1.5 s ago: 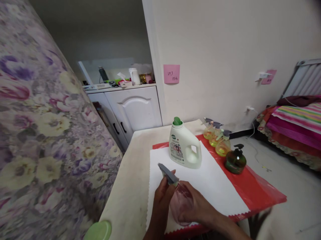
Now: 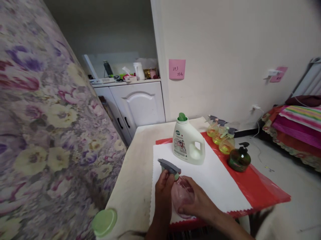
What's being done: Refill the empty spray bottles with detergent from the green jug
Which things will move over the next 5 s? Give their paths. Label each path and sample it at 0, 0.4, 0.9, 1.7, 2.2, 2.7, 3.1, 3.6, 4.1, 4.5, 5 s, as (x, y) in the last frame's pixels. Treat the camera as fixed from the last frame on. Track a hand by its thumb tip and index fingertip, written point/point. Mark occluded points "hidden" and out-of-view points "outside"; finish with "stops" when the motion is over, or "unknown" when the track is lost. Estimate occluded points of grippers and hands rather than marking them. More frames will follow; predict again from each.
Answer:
pink translucent spray bottle: (183, 197) (181, 192) (180, 194) (184, 189) (188, 184) stops
grey and green spray head with tube: (171, 168) (167, 165) (160, 164) (136, 165) (152, 163) (159, 170) (161, 172) (162, 170) (160, 173) stops
left hand: (173, 174)/(175, 170) (173, 171)/(173, 168) (163, 167)/(165, 163) (141, 167)/(142, 161) (157, 169)/(156, 167) (160, 176)/(160, 177) (162, 179)/(160, 177) (163, 178)/(162, 171) (173, 183)/(175, 178) (173, 186)/(177, 181) (172, 189)/(177, 186)
right hand: (181, 212)/(181, 178) (178, 206)/(182, 174) (186, 207)/(180, 180) (186, 203)/(188, 175) (190, 197)/(191, 169) (189, 193)/(191, 168) (191, 195)/(193, 169) (204, 190)/(203, 173) (207, 188)/(207, 171) (210, 171)/(211, 159) (196, 142)/(196, 143)

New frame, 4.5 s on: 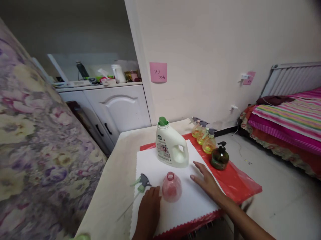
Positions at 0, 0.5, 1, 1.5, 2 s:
pale green detergent jug: (170, 145) (170, 148) (168, 148) (187, 156) (219, 192)
left hand: (157, 197)/(162, 190) (156, 200)/(162, 196) (158, 200)/(163, 197) (158, 202)/(162, 199) (160, 193)/(161, 184)
right hand: (193, 176)/(194, 163) (179, 147)/(179, 148) (176, 144)/(181, 151) (195, 146)/(206, 155) (218, 177)/(222, 176)

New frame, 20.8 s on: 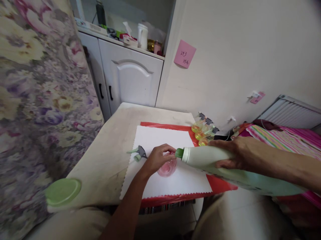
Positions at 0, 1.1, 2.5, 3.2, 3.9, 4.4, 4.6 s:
pink translucent spray bottle: (167, 167) (168, 168) (169, 161) (167, 166) stops
grey and green spray head with tube: (140, 153) (140, 153) (140, 153) (141, 153) (148, 127) (168, 128) (168, 132)
pale green detergent jug: (231, 167) (228, 181) (176, 130) stops
left hand: (175, 157)/(178, 154) (176, 157)/(177, 154) (172, 165)/(173, 152) (139, 158)/(139, 154) (152, 135)/(148, 130) (177, 136)/(170, 130) (176, 140)/(170, 134)
right hand: (220, 161)/(208, 145) (219, 172)/(212, 155) (185, 137)/(189, 129) (166, 178)/(174, 154) (165, 176)/(173, 154) stops

